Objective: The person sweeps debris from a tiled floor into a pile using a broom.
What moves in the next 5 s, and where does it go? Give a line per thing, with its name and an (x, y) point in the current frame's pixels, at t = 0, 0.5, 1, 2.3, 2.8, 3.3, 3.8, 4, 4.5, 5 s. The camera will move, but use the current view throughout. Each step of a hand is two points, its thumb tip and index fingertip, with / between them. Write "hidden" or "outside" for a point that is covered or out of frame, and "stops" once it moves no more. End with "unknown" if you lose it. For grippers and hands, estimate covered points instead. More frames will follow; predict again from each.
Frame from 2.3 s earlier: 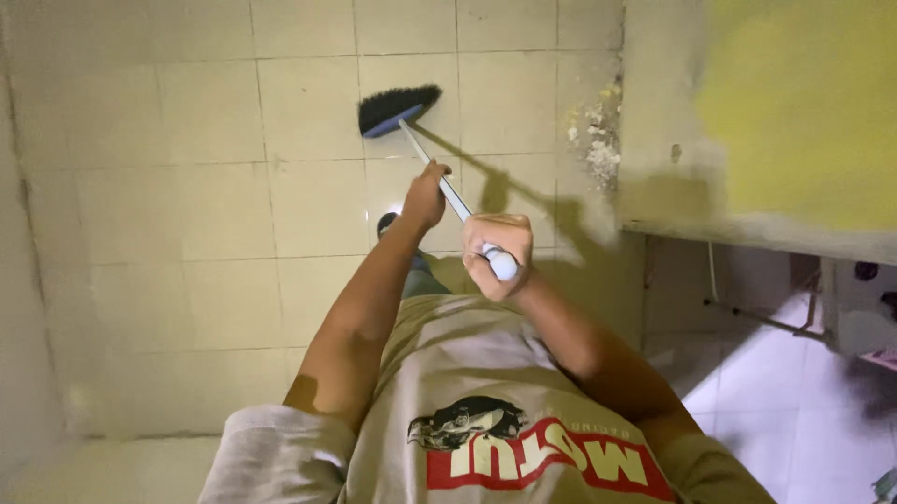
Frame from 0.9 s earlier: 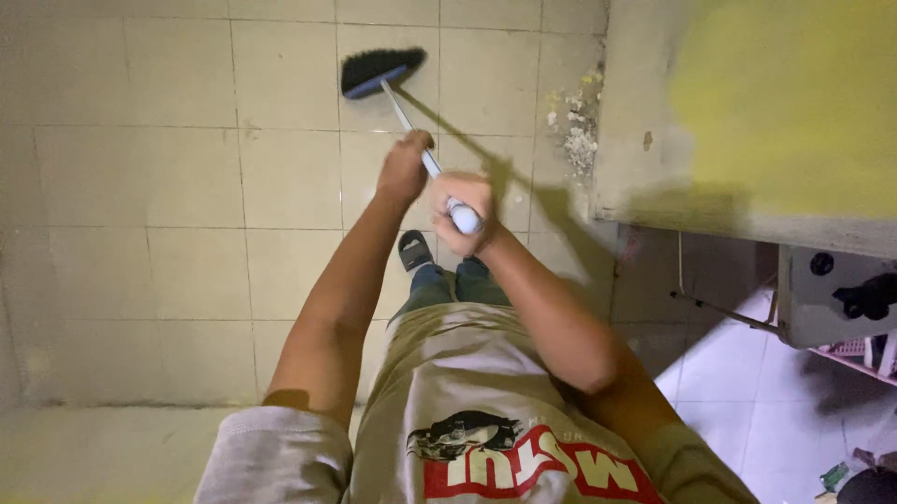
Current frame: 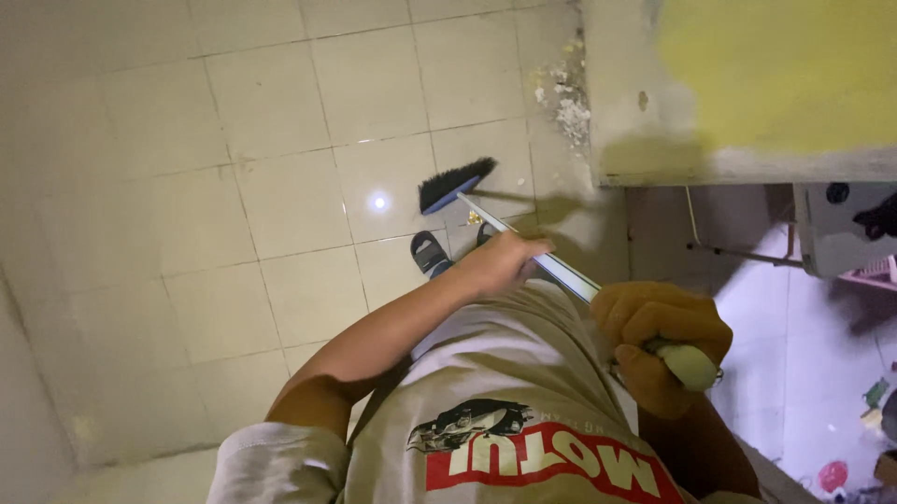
broom with white handle and black bristles: (493, 223) (524, 153) outside outside outside outside outside outside outside outside
left hand: (531, 269)/(543, 261) (539, 205)/(556, 190) (538, 57)/(553, 51) outside outside outside outside outside outside outside
right hand: (623, 348)/(638, 353) (658, 280)/(660, 285) (664, 71)/(668, 75) outside outside outside outside outside outside outside

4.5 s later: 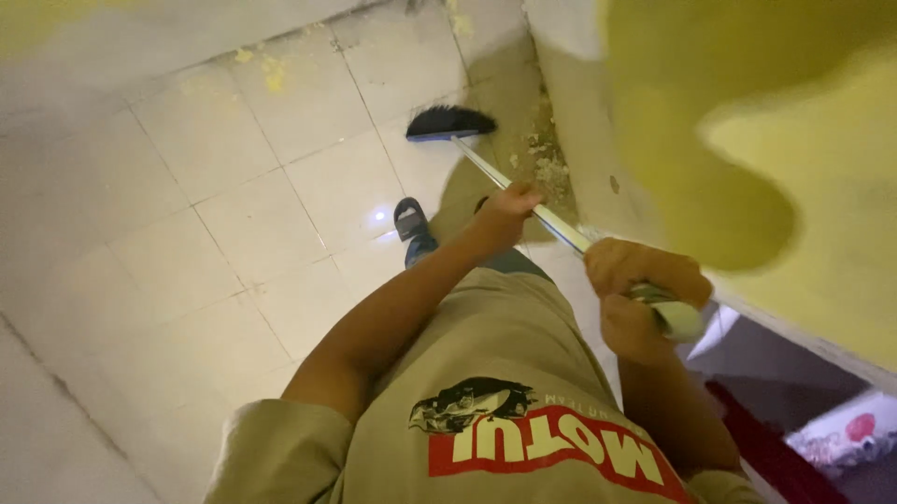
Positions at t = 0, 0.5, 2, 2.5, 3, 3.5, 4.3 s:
broom with white handle and black bristles: (498, 178) (549, 133) (446, 155) (452, 230) (457, 274) (378, 140) (408, 75)
left hand: (528, 207)/(543, 200) (514, 146)/(543, 119) (443, 147)/(460, 132) (487, 278)/(498, 270) (490, 303)/(501, 296) (405, 161)/(402, 133) (434, 130)/(441, 103)
right hand: (606, 294)/(617, 294) (589, 230)/(601, 235) (456, 233)/(466, 239) (508, 406)/(514, 416) (519, 459)/(527, 460) (401, 274)/(408, 271) (493, 218)/(506, 213)

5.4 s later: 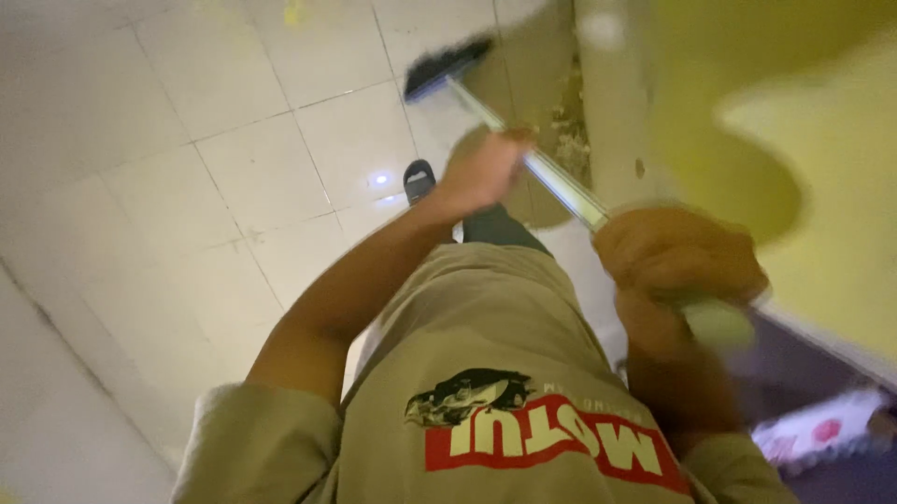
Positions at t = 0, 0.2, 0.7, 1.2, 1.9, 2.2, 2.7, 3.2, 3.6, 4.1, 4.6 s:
broom with white handle and black bristles: (495, 126) (465, 129) (497, 214) (609, 193) (646, 5) outside outside outside outside outside outside
left hand: (509, 163)/(517, 158) (478, 130)/(482, 118) (530, 249)/(529, 237) (581, 222)/(588, 214) (606, 64)/(625, 50) (613, 25)/(636, 4) (616, 70)/(651, 63) (627, 39)/(646, 21) (632, 87)/(657, 83) (618, 63)/(634, 61) (586, 58)/(600, 44)
right hand: (633, 269)/(640, 280) (497, 214)/(512, 228) (590, 380)/(599, 382) (783, 390)/(777, 405) (730, 135)/(728, 145) (884, 30)/(769, 62) outside/(873, 86) outside/(816, 38) outside/(869, 125) outside/(832, 67) outside/(783, 37)

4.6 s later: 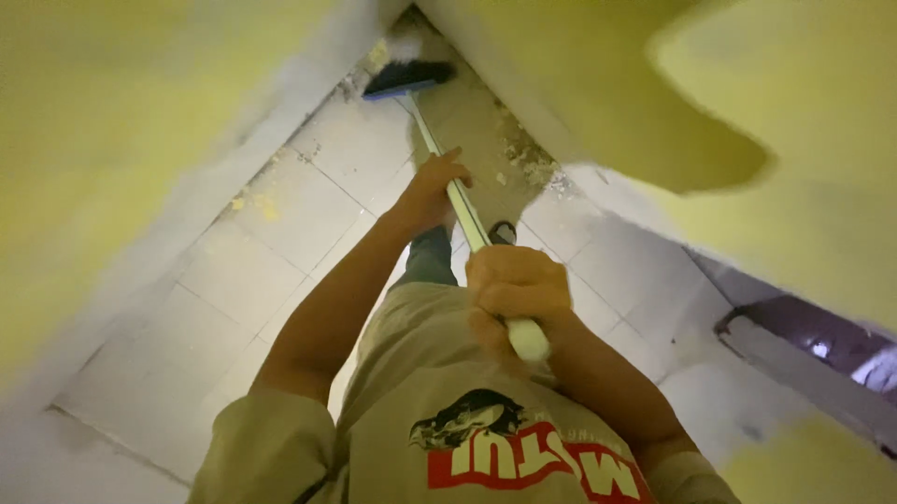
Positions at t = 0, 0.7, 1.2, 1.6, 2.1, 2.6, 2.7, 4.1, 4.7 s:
broom with white handle and black bristles: (436, 151) (461, 165) (443, 106) (457, 186) (437, 120) (471, 211) (464, 214) (507, 308) (445, 225)
left hand: (463, 197)/(465, 187) (496, 198)/(502, 197) (478, 139)/(477, 142) (496, 216)/(498, 214) (475, 159)/(476, 161) (509, 239)/(508, 240) (505, 242)/(503, 243) (515, 297)/(529, 294) (458, 220)/(459, 215)
right hand: (470, 302)/(493, 315) (548, 307)/(553, 316) (503, 234)/(512, 247) (532, 347)/(538, 361) (501, 258)/(504, 265) (535, 382)/(553, 394) (527, 399)/(543, 409) outside (489, 432)/(482, 397)

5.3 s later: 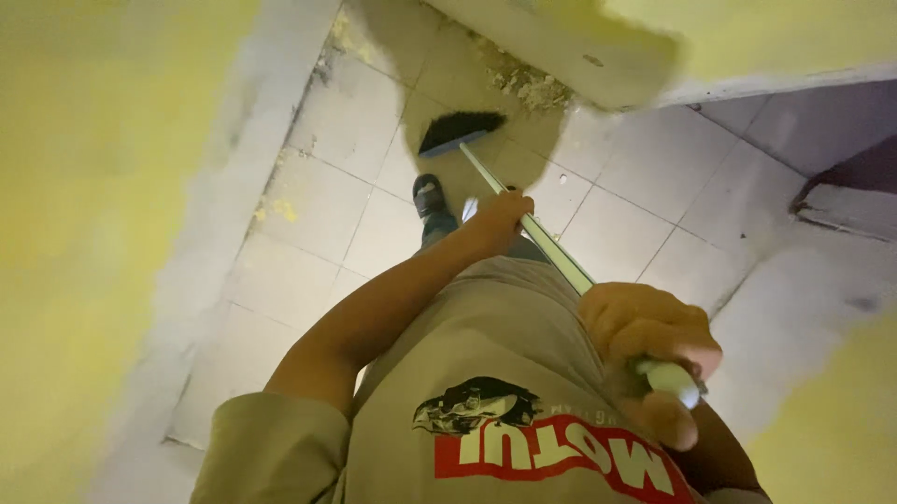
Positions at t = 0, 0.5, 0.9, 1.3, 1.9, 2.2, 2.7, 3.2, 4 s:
broom with white handle and black bristles: (498, 188) (518, 101) (526, 159) (533, 146) (522, 168) (533, 248) (497, 242) (512, 248) (474, 290)
left hand: (521, 221)/(527, 216) (519, 137)/(515, 133) (530, 204)/(534, 199) (539, 195)/(542, 187) (536, 200)/(534, 190) (550, 277)/(555, 271) (528, 254)/(526, 249) (536, 260)/(531, 252) (496, 272)/(491, 271)
right hand: (705, 443)/(621, 373) (590, 238)/(592, 246) (612, 316)/(622, 327) (648, 324)/(650, 333) (618, 315)/(629, 325) (645, 438)/(649, 454) (560, 468)/(563, 485) (566, 411)/(572, 413) (535, 489)/(548, 480)

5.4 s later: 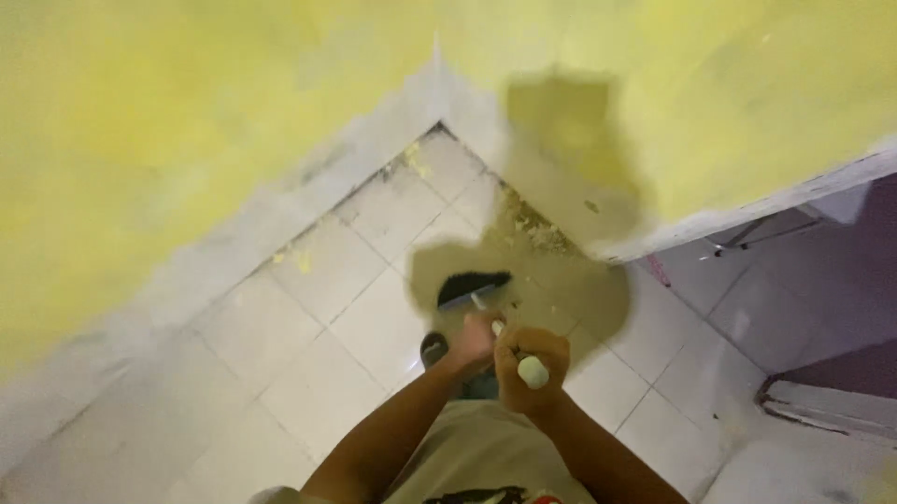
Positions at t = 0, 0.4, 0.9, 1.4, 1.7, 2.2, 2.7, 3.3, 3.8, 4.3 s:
broom with white handle and black bristles: (495, 325) (498, 334) (542, 323) (535, 336) (571, 374) (544, 323) (548, 326) (615, 379) (546, 336) (595, 423)
left hand: (513, 331)/(504, 322) (508, 337)/(506, 332) (536, 304)/(529, 300) (536, 331)/(529, 320) (563, 367)/(563, 352) (553, 334)/(555, 312) (549, 340)/(556, 322) (610, 386)/(619, 373) (537, 351)/(548, 336) (608, 435)/(614, 427)
right hand: (503, 347)/(512, 359) (498, 352)/(512, 367) (584, 365)/(595, 371) (576, 378)/(583, 382) (643, 424)/(650, 423) (620, 391)/(633, 390) (610, 395)/(621, 395) (758, 484)/(772, 480) (613, 433)/(627, 436) outside

